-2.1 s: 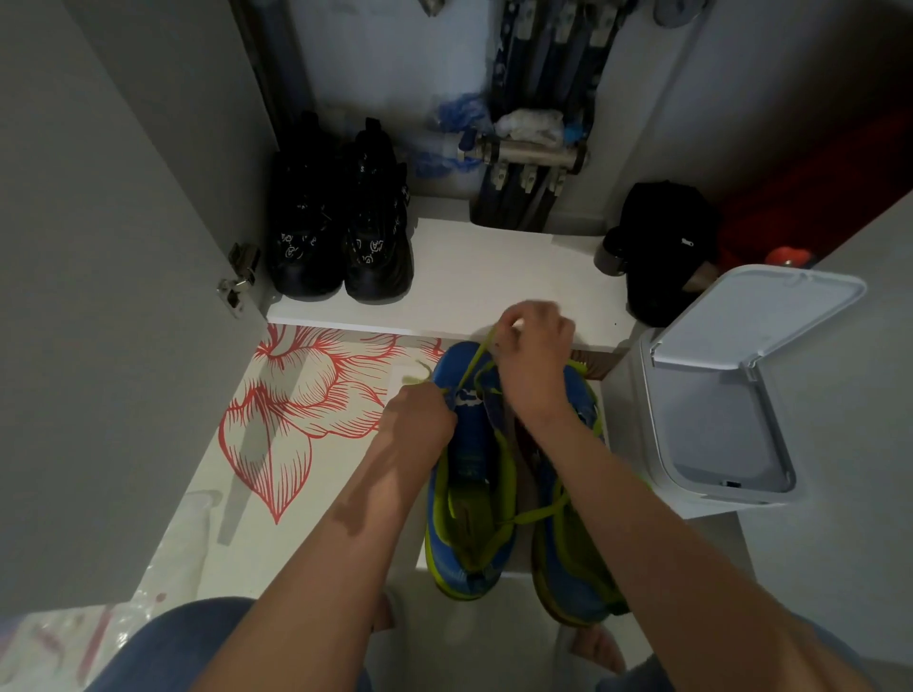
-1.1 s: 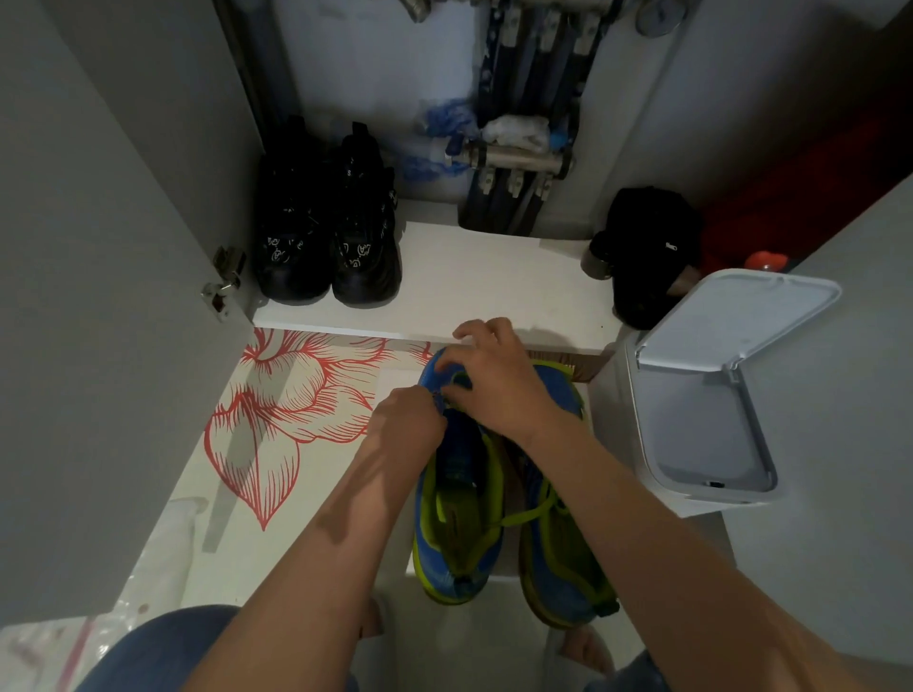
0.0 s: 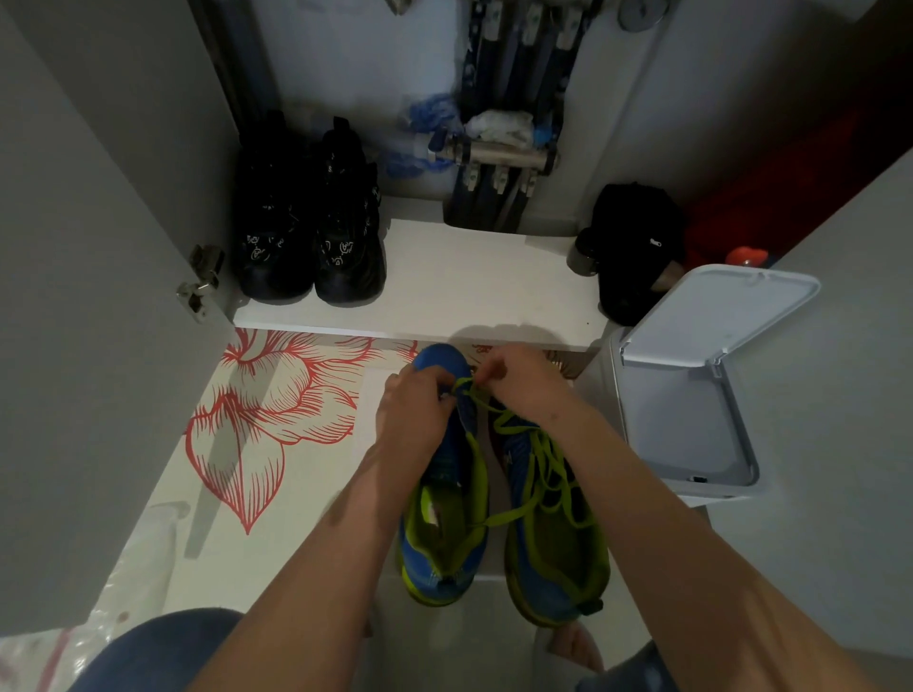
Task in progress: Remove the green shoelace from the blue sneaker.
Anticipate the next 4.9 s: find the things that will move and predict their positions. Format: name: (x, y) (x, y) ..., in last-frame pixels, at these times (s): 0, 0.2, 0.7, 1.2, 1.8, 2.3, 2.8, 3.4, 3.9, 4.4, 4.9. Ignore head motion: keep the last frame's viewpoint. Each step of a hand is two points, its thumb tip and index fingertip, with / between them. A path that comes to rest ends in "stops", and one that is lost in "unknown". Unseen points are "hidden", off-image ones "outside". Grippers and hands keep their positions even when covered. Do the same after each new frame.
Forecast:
green shoelace: (472, 388) (463, 377) (475, 370) (537, 216) (496, 290) (505, 290) (537, 216) (483, 308) (556, 341) (540, 426) (626, 357)
green shoelace: (542, 478) (542, 478) (542, 478) (542, 478) (542, 478) (542, 478) (542, 478) (542, 478) (542, 478) (545, 480) (668, 418)
left hand: (448, 392)/(450, 378) (432, 376)/(428, 380) (464, 412)/(424, 369) (461, 405)/(442, 357) (460, 292)/(483, 301) (447, 330)/(464, 318) (464, 378)/(472, 375) (457, 290)/(467, 306) (520, 363)/(512, 377) (523, 421)/(526, 418) (629, 474)/(576, 329)
right hand: (493, 376)/(474, 385) (474, 392)/(476, 388) (499, 343)/(491, 345) (616, 175)/(584, 173) (529, 270)/(525, 272) (509, 271)/(493, 282) (556, 199)/(532, 209) (478, 321)/(476, 326) (562, 305)/(551, 314) (544, 476)/(537, 429) (596, 358)/(582, 349)

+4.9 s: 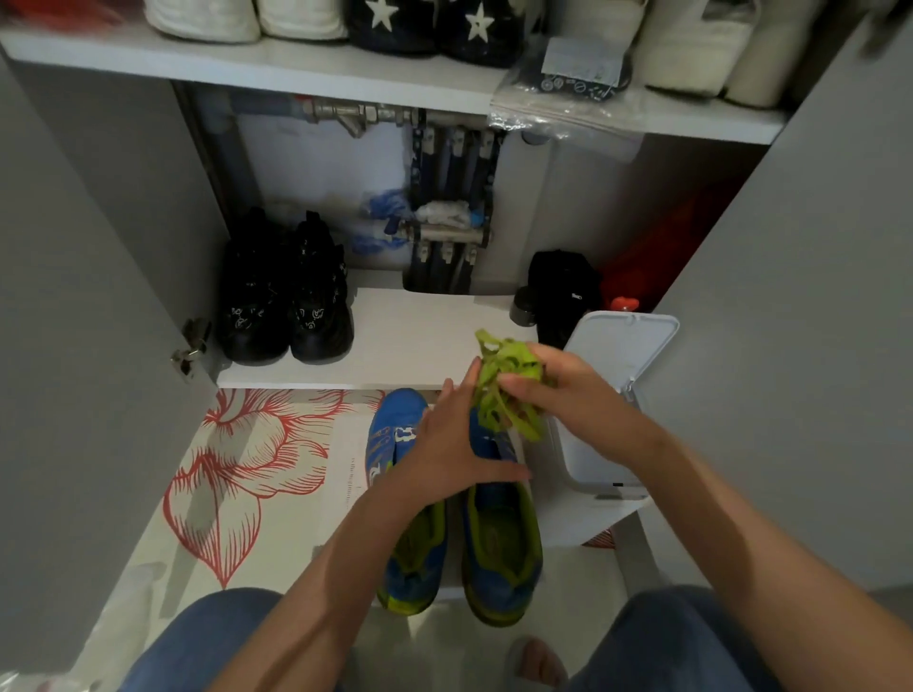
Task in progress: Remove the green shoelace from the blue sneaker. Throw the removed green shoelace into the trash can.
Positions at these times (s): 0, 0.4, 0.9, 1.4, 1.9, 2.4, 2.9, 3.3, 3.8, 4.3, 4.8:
green shoelace: (506, 374) (551, 298) (527, 373) (630, 361) (609, 407) (582, 470) (582, 470) hidden hidden hidden hidden
green shoelace: (509, 399) (548, 318) (529, 402) (647, 371) (614, 417) (583, 473) (583, 473) hidden hidden hidden hidden
clear plastic packaging bag: (573, 88) (573, 88) (573, 88) (573, 88) (573, 88) (573, 88) (573, 88) (573, 88) (581, 72) (538, 183) (538, 247)
black shoelace: (573, 78) (573, 78) (573, 78) (573, 78) (573, 78) (573, 78) (573, 78) (573, 78) (573, 66) (526, 215) (521, 284)
left hand: (534, 467)/(493, 363) (483, 399)/(500, 400) (511, 355)/(536, 346) (619, 377)/(626, 376) (592, 422)/(586, 425) (606, 391)/(607, 398) (568, 331)/(571, 323) (549, 131)/(550, 152) (556, 64)/(558, 66) (566, 54)/(554, 57) (562, 101)/(542, 105)
right hand: (498, 379)/(492, 375) (552, 287)/(541, 277) (502, 427)/(488, 404) (641, 383)/(636, 373) (601, 438)/(597, 428) (621, 414)/(607, 425) (588, 336)/(577, 344) (600, 170)/(583, 173) (588, 76)/(587, 40) (594, 68)/(578, 84) (575, 129)/(565, 140)

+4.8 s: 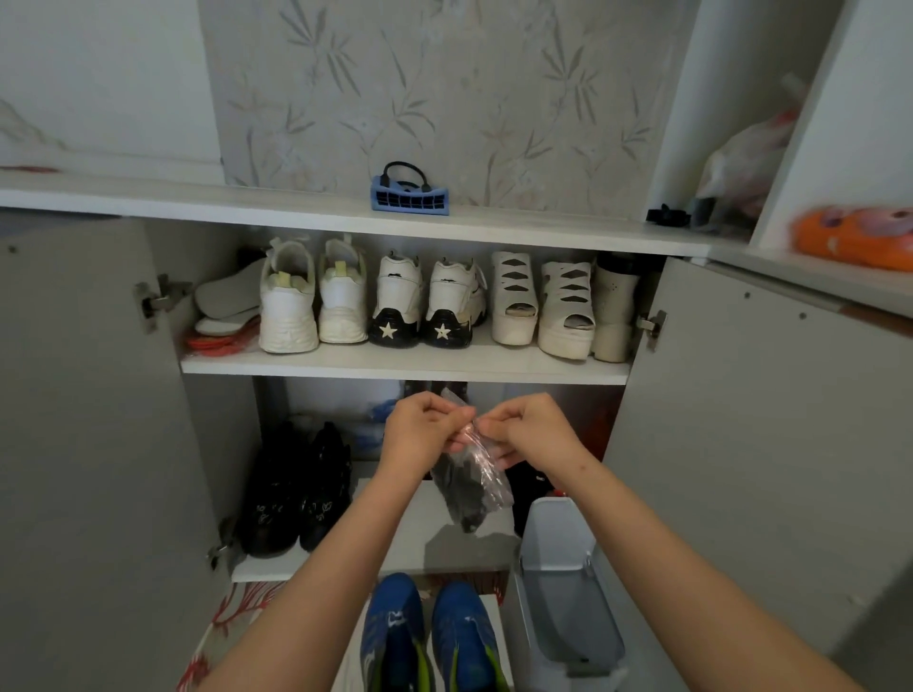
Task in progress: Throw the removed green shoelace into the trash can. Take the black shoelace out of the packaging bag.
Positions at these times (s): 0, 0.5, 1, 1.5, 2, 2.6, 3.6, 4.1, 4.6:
clear plastic packaging bag: (472, 474) (478, 503) (467, 588) (443, 615) (448, 589) (397, 583) (531, 586) (568, 608) hidden
black shoelace: (465, 495) (484, 536) (465, 626) (430, 649) (438, 596) (475, 601) (486, 625) stops
left hand: (472, 411)/(462, 413) (449, 440)/(454, 436) (437, 486)/(441, 487) (481, 518)/(488, 532) (422, 573)/(430, 569) (350, 556)/(348, 558) (492, 561)/(489, 560) (543, 590)/(552, 578) (497, 580)/(510, 579)
right hand: (478, 423)/(474, 429) (518, 441)/(507, 436) (450, 539)/(450, 516) (447, 596)/(443, 587) (431, 621)/(429, 564) (472, 603)/(468, 594) (562, 589)/(560, 580) (590, 588)/(596, 583) (540, 617)/(530, 614)

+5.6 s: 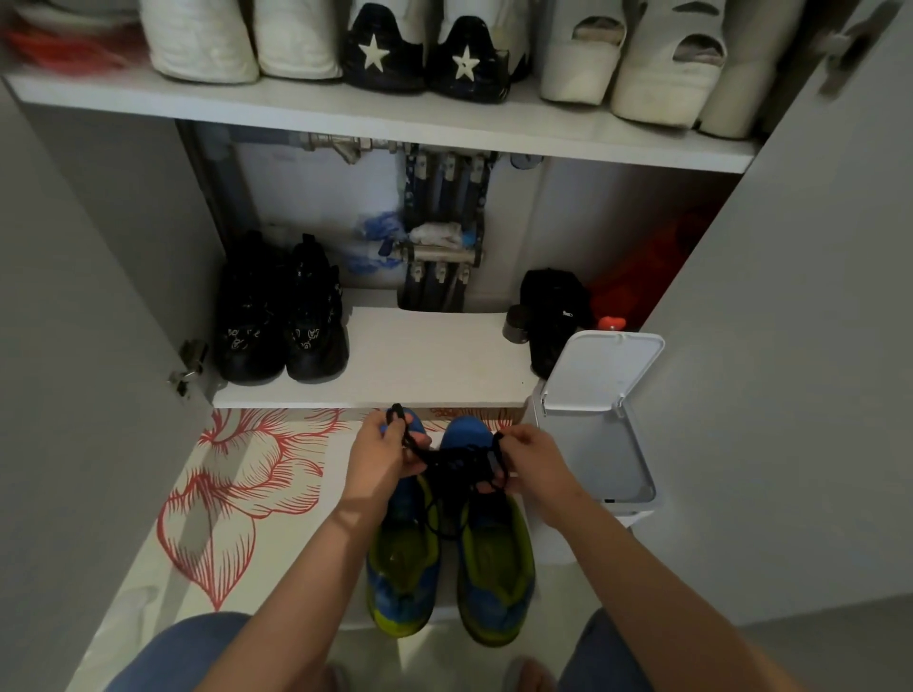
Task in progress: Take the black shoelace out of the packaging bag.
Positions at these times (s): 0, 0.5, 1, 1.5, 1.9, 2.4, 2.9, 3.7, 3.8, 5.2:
black shoelace: (451, 465) (428, 472) (465, 440) (452, 410) (453, 428) (457, 460) (450, 453) (445, 478) (450, 469) (428, 484)
black shoelace: hidden hidden (506, 406) (520, 425) (527, 420) (504, 371) (465, 411) (449, 399) (444, 398) (517, 384)
left hand: (398, 413)/(412, 416) (368, 402)/(385, 400) (413, 462)/(397, 432) (405, 424)/(419, 429) (353, 438)/(367, 410) (431, 476)/(451, 424) (453, 392)/(471, 376) (464, 386)/(490, 378) (454, 380)/(479, 373) (435, 393)/(456, 395)
right hand: (496, 442)/(488, 443) (474, 477)/(476, 460) (505, 370)/(487, 369) (494, 361)/(494, 365) (524, 374)/(517, 372) (507, 311)/(490, 299) (471, 454)/(449, 429) (438, 456)/(426, 430) (445, 428)/(431, 423) (519, 370)/(504, 372)

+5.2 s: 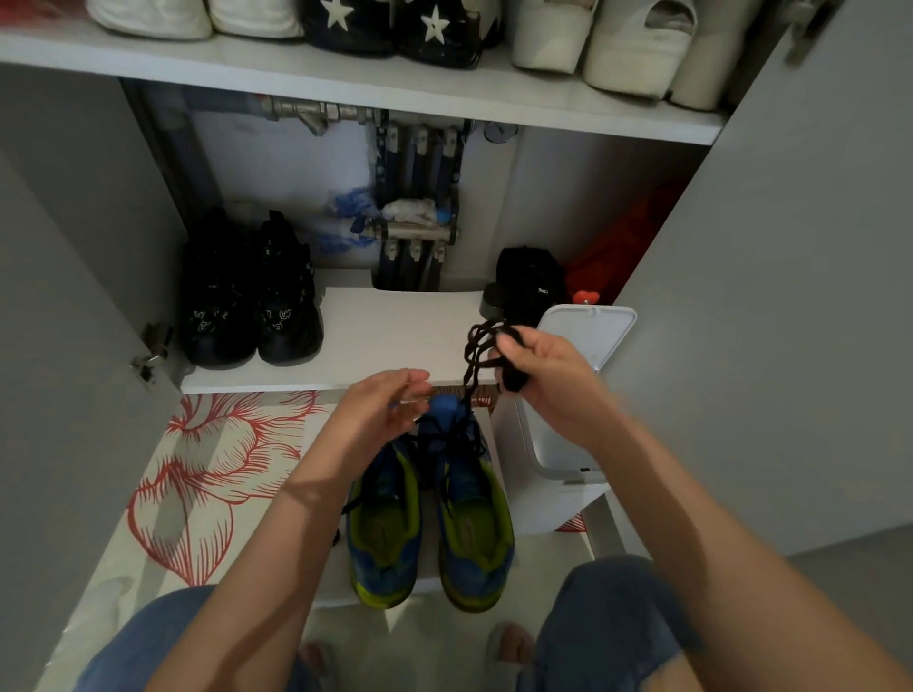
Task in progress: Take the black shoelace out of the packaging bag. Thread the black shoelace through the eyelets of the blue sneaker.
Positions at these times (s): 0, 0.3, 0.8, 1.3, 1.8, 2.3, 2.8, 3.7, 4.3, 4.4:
black shoelace: (421, 457) (421, 457) (421, 457) (421, 457) (426, 442) (404, 430) (386, 393) (389, 464) (399, 462) (399, 463)
black shoelace: (494, 357) (499, 376) (484, 499) (473, 524) (463, 516) stops
left hand: (412, 369)/(433, 370) (480, 449)/(469, 393) (479, 509)/(470, 503) (442, 490)/(438, 493) (383, 445)/(376, 439) (366, 445)/(357, 429) (416, 427)/(424, 426) (385, 433)/(388, 444) (393, 433)/(393, 424) (395, 431)/(395, 422)
right hand: (496, 343)/(481, 345) (499, 362)/(480, 374) (480, 481)/(479, 486) (481, 518)/(484, 503) (475, 410)/(483, 431) (468, 405)/(471, 417) (406, 370)/(404, 379) (414, 428)/(409, 430) stops

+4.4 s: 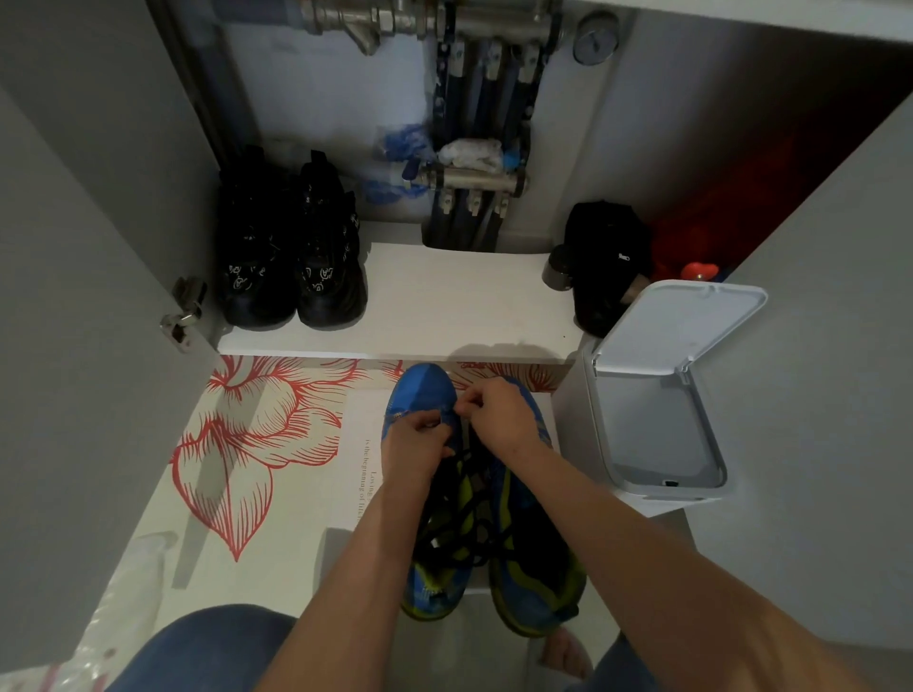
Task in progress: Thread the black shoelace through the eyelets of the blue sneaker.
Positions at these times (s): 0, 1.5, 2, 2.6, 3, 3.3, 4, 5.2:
black shoelace: (462, 492) (458, 496) (453, 497) (448, 497) (447, 501) (446, 504) (442, 503) (443, 491)
left hand: (445, 420)/(445, 408) (429, 409)/(431, 409) (387, 413)/(392, 395) (388, 420)/(400, 410) (417, 422)/(399, 410) (403, 418)/(400, 409) (391, 416)/(393, 406) (387, 394)/(398, 387)
right hand: (465, 409)/(457, 418) (460, 403)/(450, 411) (439, 425)/(430, 400) (419, 407)/(414, 407) (431, 403)/(425, 406) (424, 407)/(426, 413) (427, 410)/(415, 414) (401, 410)/(406, 406)

